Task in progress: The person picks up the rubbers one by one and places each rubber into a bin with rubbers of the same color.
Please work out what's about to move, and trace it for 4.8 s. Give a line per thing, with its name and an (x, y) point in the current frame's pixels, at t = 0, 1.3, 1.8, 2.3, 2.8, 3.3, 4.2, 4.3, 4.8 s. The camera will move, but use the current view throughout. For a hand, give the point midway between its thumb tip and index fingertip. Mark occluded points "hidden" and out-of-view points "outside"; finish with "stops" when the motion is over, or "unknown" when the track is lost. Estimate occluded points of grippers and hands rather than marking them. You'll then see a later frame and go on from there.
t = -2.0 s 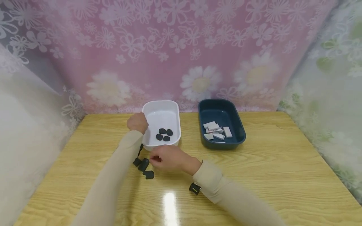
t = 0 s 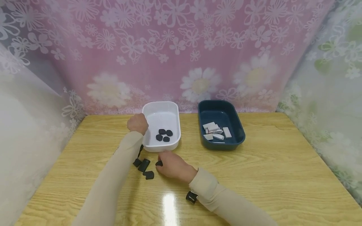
small rounded black rubber: (159, 164) (170, 122) (163, 123) (163, 125) stops
right hand: (163, 166) (172, 123) (166, 123) (168, 126) (169, 126) stops

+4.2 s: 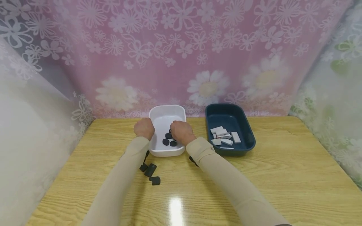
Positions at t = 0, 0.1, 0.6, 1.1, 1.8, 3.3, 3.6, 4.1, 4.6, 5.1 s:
left hand: (154, 127) (154, 128) (153, 127) (154, 127) (154, 127) (153, 124) (153, 119) (145, 143) (146, 166) (144, 164)
right hand: (178, 131) (178, 131) (178, 131) (178, 131) (178, 131) (187, 119) stops

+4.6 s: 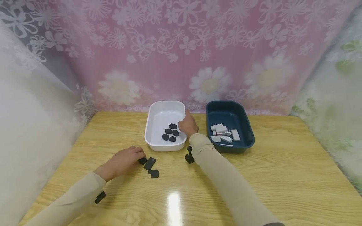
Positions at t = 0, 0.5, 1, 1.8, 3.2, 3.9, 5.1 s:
rectangular black rubber: (143, 161) (141, 156) (138, 131) (162, 127) (158, 134) stops
left hand: (146, 161) (144, 158) (142, 134) (163, 127) (157, 128) (154, 156) (154, 164)

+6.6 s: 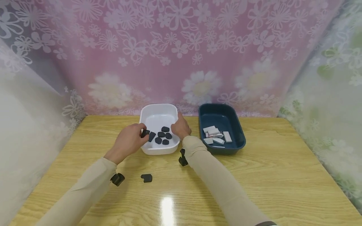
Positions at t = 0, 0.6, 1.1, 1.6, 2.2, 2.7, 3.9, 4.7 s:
long rectangular black rubber: (145, 133) (154, 135) (156, 137) (153, 143) stops
notched black rubber: (147, 178) (147, 178) (147, 178) (147, 178) (147, 178) (148, 179) (150, 134) (155, 131)
left hand: (151, 134) (158, 138) (159, 139) (161, 132) (156, 161) (156, 180) (156, 137) (160, 130)

